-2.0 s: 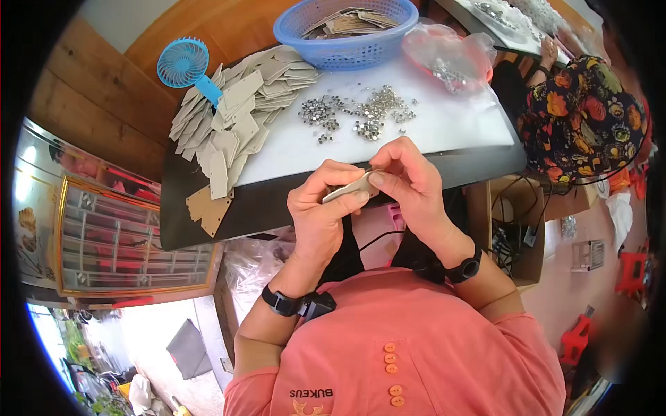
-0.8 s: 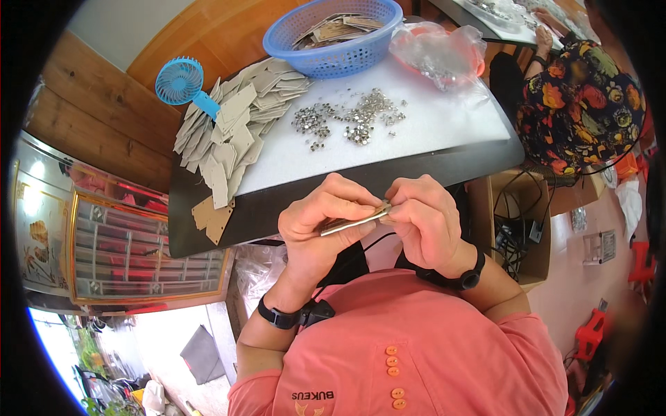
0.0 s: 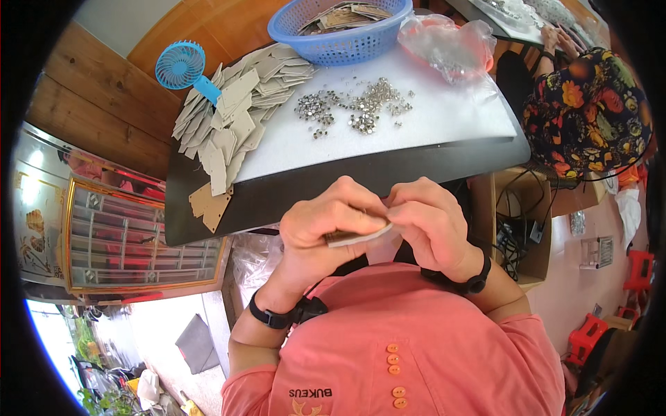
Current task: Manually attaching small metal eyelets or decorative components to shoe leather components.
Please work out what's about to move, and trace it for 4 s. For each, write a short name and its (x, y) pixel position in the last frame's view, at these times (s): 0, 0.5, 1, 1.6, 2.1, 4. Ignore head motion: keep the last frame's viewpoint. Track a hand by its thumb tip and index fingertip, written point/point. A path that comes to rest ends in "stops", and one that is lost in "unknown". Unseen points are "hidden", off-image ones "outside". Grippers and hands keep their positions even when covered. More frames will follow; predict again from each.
beige and brown leather label: (360, 233) (372, 192) (380, 190) (364, 175) stops
left hand: (382, 239)/(382, 227) (359, 196)/(361, 172) (365, 198)/(366, 166) (353, 185)/(352, 158) stops
right hand: (389, 223)/(396, 213) (400, 181)/(400, 173) (402, 173)/(395, 164) (420, 118)/(421, 112) (431, 119)/(429, 115) (421, 128)/(421, 124)

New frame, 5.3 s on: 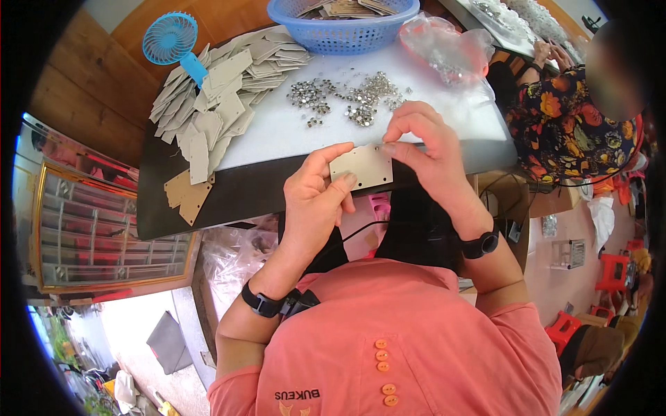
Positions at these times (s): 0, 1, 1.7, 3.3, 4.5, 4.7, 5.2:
beige and brown leather label: (361, 167) (367, 180) (377, 172) (374, 168) (375, 169) (371, 172) (370, 174)
left hand: (353, 177)/(350, 147) (361, 187)/(359, 159) (355, 168)/(358, 150) (357, 163)/(351, 142) (358, 163)/(351, 142) (359, 162)/(349, 140) (363, 163)/(349, 136)
right hand: (388, 149)/(396, 141) (368, 168)/(369, 159) (419, 121)/(422, 117) (411, 120)/(411, 117) (406, 126)/(405, 124) (373, 148)/(372, 143) (367, 149)/(364, 145)

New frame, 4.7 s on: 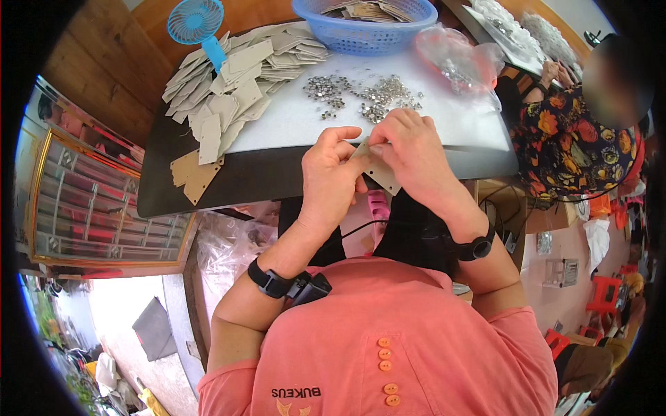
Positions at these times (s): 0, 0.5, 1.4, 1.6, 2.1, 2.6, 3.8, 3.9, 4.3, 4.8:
beige and brown leather label: (379, 168) (378, 169) (379, 177) (371, 178) (369, 190) (374, 197) (387, 185) (389, 184) (385, 187) (385, 189)
left hand: (368, 158)/(360, 136) (372, 158)/(361, 132) (368, 167)/(358, 129) (361, 166)/(350, 123) (359, 175)/(351, 127) (367, 183)/(359, 139) (382, 185)/(381, 167) (381, 185)/(381, 168) (378, 184)/(377, 170) (376, 178)/(375, 170)
right hand: (382, 145)/(382, 141) (376, 146)/(374, 142) (368, 151)/(373, 143) (360, 152)/(364, 143) (359, 160)/(361, 156) (370, 171)/(370, 160) (395, 161)/(397, 153) (395, 161)/(396, 153) (395, 163)/(386, 149) (396, 162)/(385, 148)

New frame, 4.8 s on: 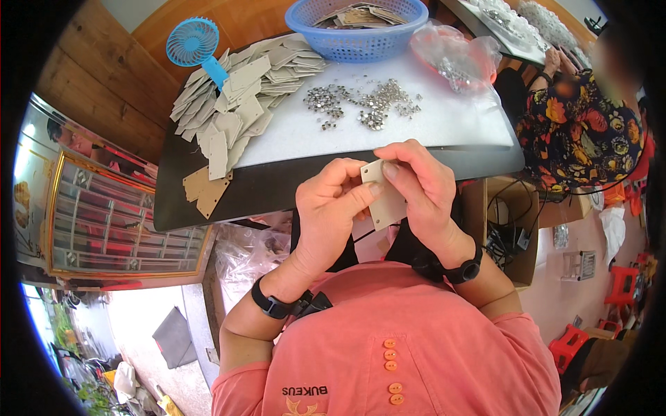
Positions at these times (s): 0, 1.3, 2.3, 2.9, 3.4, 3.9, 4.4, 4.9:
beige and brown leather label: (384, 193) (340, 177) (364, 171) (365, 175) (365, 177) (366, 179) (350, 162) (360, 171)
left hand: (375, 183)/(373, 175) (325, 168)/(326, 159) (355, 163)/(355, 156) (358, 166)/(359, 159) (358, 169)/(359, 158) (360, 170)/(361, 159) (344, 170)/(344, 150) (356, 191)/(359, 172)
right hand: (393, 166)/(381, 152) (435, 116)/(436, 111) (368, 146)/(371, 139) (368, 149)/(369, 143) (366, 150)/(370, 144) (369, 154)/(370, 148) (367, 141)/(366, 134) (354, 118)/(353, 114)

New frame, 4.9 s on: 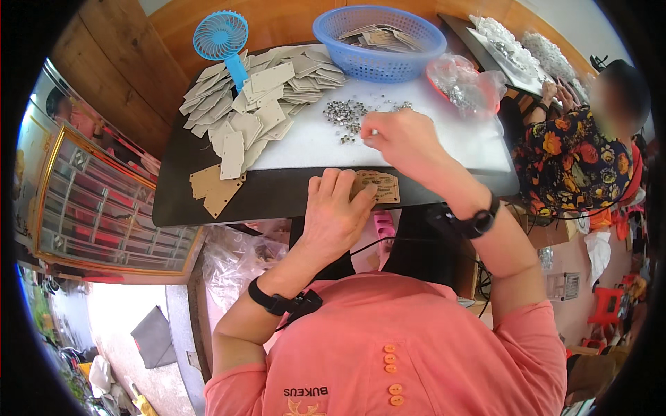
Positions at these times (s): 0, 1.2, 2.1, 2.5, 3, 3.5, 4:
beige and brown leather label: (374, 187) (373, 187) (387, 188) stops
left hand: (368, 206)/(373, 188) (367, 202)/(368, 188) (381, 206)/(383, 192) stops
right hand: (372, 136)/(372, 133) (365, 144)/(370, 141) (410, 183)/(415, 184) (409, 181)/(417, 183) (415, 182)/(417, 183) (427, 176)/(427, 174) (420, 179)/(421, 177)

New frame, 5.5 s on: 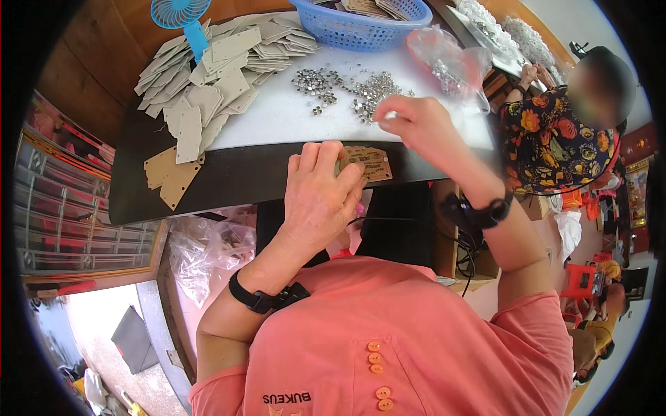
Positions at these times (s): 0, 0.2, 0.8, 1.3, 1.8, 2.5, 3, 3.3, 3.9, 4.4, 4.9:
left hand: (358, 184)/(358, 173) (357, 182)/(358, 168) (356, 181)/(358, 168) (357, 180)/(357, 166) (361, 186)/(363, 171) (356, 192)/(363, 176) (351, 195)/(364, 175) (350, 194)/(363, 177) (351, 193)/(364, 175) (349, 196)/(361, 181) (350, 201)/(360, 181)
right hand: (383, 132)/(382, 131) (383, 106)/(379, 101) (397, 108)/(396, 106) (381, 117)/(377, 117) (385, 156)/(386, 154) (380, 148)/(385, 149) (382, 152)/(386, 148) (382, 151)/(386, 148) (377, 149)/(385, 150) (387, 112)/(387, 109) (394, 124)/(394, 122)

